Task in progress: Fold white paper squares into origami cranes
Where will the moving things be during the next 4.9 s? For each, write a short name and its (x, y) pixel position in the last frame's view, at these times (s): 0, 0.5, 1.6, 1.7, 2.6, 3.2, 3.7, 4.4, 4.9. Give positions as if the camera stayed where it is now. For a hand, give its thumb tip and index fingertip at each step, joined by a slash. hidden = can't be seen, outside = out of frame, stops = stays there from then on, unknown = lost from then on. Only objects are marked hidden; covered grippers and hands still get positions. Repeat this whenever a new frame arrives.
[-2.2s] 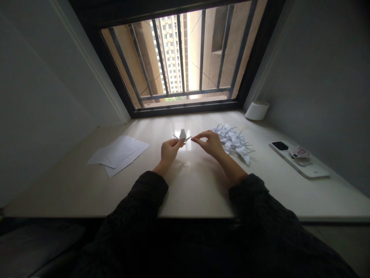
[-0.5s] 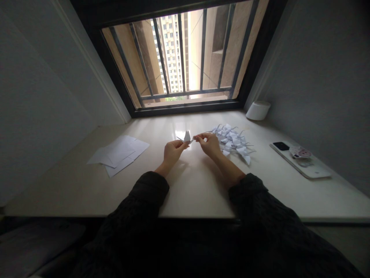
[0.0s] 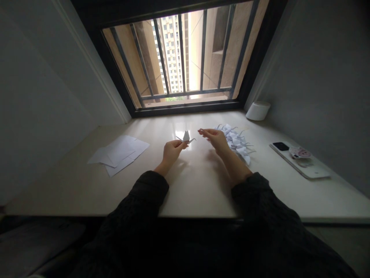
left hand: (188, 142)/(187, 147) (191, 145)/(189, 150) (187, 145)/(187, 149) (187, 144)/(185, 147) (185, 138)/(187, 139) (185, 137)/(186, 137) (184, 136)/(186, 137) stops
right hand: (199, 131)/(199, 132) (195, 134)/(194, 136) (191, 142)/(192, 146) (191, 143)/(193, 147) (191, 136)/(190, 139) (192, 135)/(190, 137) (195, 133)/(191, 139) stops

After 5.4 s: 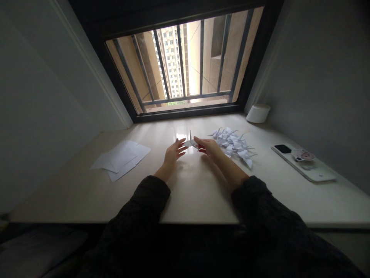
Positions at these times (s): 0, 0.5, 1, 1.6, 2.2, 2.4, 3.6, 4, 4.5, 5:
left hand: (180, 139)/(186, 139) (194, 151)/(192, 146) (191, 148)/(189, 140) (193, 150)/(192, 144) (193, 149)/(192, 142) (193, 149)/(192, 141) (184, 144)/(184, 139) (186, 147)/(187, 142) stops
right hand: (194, 138)/(195, 144) (193, 141)/(192, 147) (192, 146)/(188, 140) (194, 144)/(189, 140) (198, 145)/(195, 148) (198, 145)/(195, 148) (190, 153)/(187, 153) (189, 144)/(188, 150) stops

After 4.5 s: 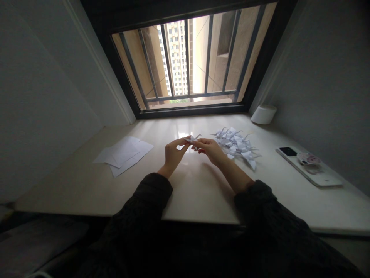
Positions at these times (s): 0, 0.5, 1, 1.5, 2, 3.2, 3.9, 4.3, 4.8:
white origami crane: (193, 141) (192, 141) (191, 139) (192, 139) (190, 139) (192, 142) (233, 138) (227, 142) (227, 142)
right hand: (192, 142)/(193, 147) (191, 142)/(191, 148) (191, 142)/(190, 145) (190, 145)/(190, 143) (189, 147)/(188, 144) (199, 138)/(199, 140) (239, 135)/(239, 135) (232, 139)/(232, 139) (232, 139)/(232, 137)

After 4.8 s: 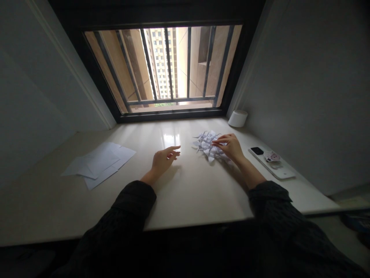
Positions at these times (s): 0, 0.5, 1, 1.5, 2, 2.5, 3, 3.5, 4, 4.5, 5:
white paper square: (98, 161) (98, 161) (98, 161) (97, 163) (160, 139) (170, 140) (172, 145) (171, 142) (171, 143) (170, 140) (169, 137)
left hand: (179, 154)/(180, 148) (176, 151)/(177, 150) (156, 151)/(156, 148) (118, 161)/(95, 158) (167, 148)/(154, 131) (169, 147)/(157, 135) (165, 144)/(165, 148) (163, 144)/(161, 143) (160, 142)/(158, 143) (158, 141)/(158, 143) (156, 141)/(154, 138)
right hand: (212, 142)/(213, 141) (194, 135)/(192, 135) (178, 155)/(175, 153) (176, 156)/(174, 154) (173, 148)/(176, 140) (181, 142)/(181, 145) (183, 140)/(183, 140) (186, 139)/(185, 139) (185, 139)/(185, 143) (184, 140)/(184, 144) (181, 144)/(183, 141)

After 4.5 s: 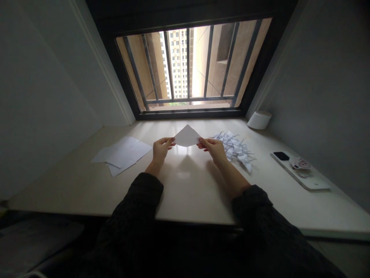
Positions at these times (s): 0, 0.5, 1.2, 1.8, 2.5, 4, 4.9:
white paper square: (187, 137) (186, 134) (189, 134) (184, 144) (184, 143) (190, 140) (189, 137)
left hand: (175, 138)/(174, 140) (172, 138)/(171, 135) (177, 140)/(175, 138) (182, 148)/(181, 152) (178, 141)/(181, 149) (186, 146)/(180, 137) (181, 141)/(179, 137)
right hand: (200, 138)/(199, 142) (197, 141)/(199, 139) (202, 136)/(203, 139) (198, 140)/(201, 132) (194, 146)/(195, 146) (196, 142)/(199, 137) (205, 136)/(200, 144)

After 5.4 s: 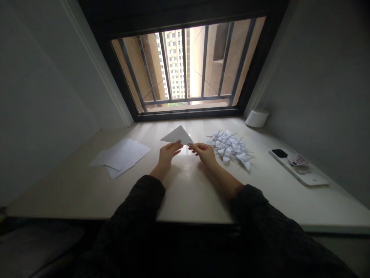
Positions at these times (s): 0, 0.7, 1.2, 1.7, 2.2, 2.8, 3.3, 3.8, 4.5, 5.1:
white paper square: (179, 136) (180, 137) (182, 144) (189, 148) (188, 146) (189, 144) (183, 139) (187, 134) (185, 139) (186, 143)
left hand: (181, 142)/(181, 144) (164, 136)/(167, 138) (167, 135)/(171, 141) (188, 153)/(179, 130) (178, 150)/(179, 146) (179, 149)/(180, 147) (170, 139)/(169, 139) (174, 139)/(174, 138) (177, 140)/(174, 133) (183, 143)/(180, 138)
right hand: (190, 144)/(190, 147) (191, 145)/(190, 149) (193, 143)/(190, 142) (193, 149)/(189, 143) (195, 145)/(195, 138) (196, 142)/(197, 137) (196, 141)/(193, 141) (200, 137)/(200, 141) (196, 140)/(197, 144) (192, 143)/(192, 137)

